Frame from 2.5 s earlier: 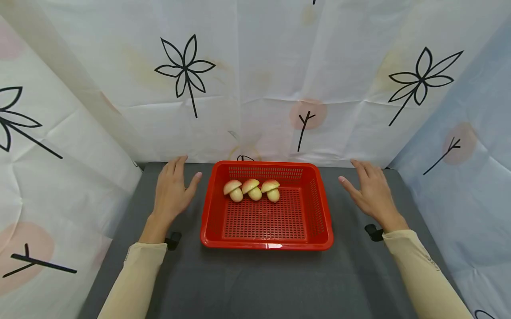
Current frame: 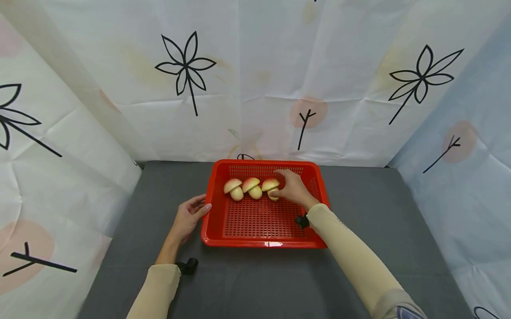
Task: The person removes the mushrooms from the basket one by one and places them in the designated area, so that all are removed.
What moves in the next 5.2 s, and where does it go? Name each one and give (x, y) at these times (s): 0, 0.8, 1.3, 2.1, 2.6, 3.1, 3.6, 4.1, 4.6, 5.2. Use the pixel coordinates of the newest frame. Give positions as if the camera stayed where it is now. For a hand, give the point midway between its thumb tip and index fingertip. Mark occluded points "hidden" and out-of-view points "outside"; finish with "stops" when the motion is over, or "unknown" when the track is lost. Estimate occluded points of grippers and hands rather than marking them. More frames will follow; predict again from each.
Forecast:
red-capped toy mushroom: (271, 188) (273, 187) (284, 176) (338, 170) (341, 183) (339, 191) stops
right hand: (270, 183) (271, 188) (284, 178) (339, 172) (343, 185) (341, 191) (340, 191) (340, 191) (340, 182) (327, 171)

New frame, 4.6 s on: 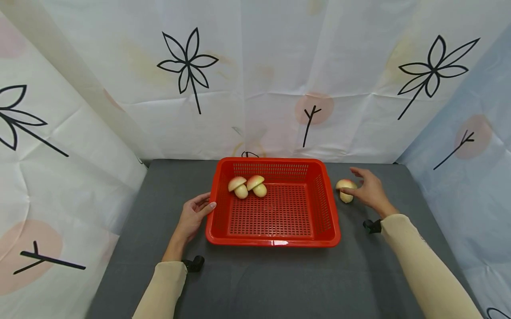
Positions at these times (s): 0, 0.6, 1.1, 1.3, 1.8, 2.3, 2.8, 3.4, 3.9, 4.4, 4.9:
red-capped toy mushroom: (257, 185) (257, 185) (257, 185) (257, 185) (257, 185) (257, 185) (257, 185) (257, 187) (257, 185) (256, 182) (269, 181)
right hand: (346, 180) (332, 169) (306, 169) (296, 170) (268, 181) (257, 184) (254, 186) (254, 188) (255, 187) (254, 185) (268, 184)

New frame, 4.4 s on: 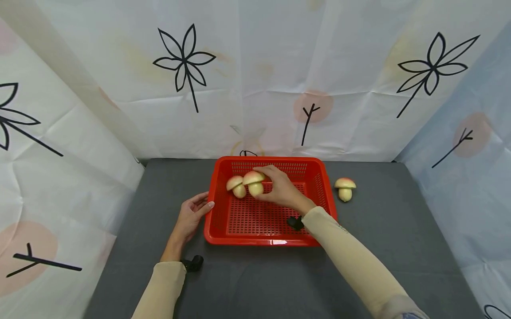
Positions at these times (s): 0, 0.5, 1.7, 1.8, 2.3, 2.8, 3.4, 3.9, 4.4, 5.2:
red-capped toy mushroom: (254, 182) (267, 180) (325, 175) (331, 176) (357, 180) (370, 183) (370, 188) stops
right hand: (252, 184) (266, 183) (327, 178) (334, 178) (358, 183) (373, 185) (371, 190) (370, 192) (369, 190) (362, 180)

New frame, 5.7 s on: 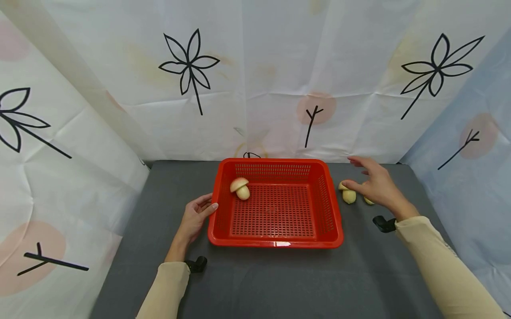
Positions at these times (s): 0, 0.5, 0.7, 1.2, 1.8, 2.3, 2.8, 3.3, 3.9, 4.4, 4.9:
red-capped toy mushroom: (240, 188) (240, 188) (240, 188) (240, 188) (240, 188) (240, 188) (239, 188) (239, 192) (245, 187) (248, 182) (255, 181)
right hand: (346, 171) (317, 173) (305, 174) (276, 177) (251, 183) (240, 188) (235, 189) (237, 191) (243, 188) (246, 184) (254, 183)

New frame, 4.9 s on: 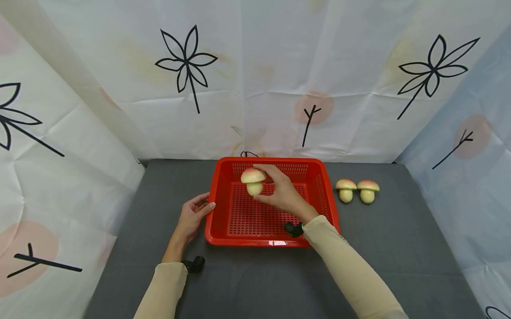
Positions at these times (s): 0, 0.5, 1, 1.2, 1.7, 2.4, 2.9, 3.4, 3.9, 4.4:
red-capped toy mushroom: (253, 180) (270, 180) (290, 180) (300, 179) (325, 178) (363, 183) (382, 188) (394, 193) stops
right hand: (252, 183) (269, 183) (289, 184) (299, 182) (325, 182) (363, 186) (383, 188) (395, 193) stops

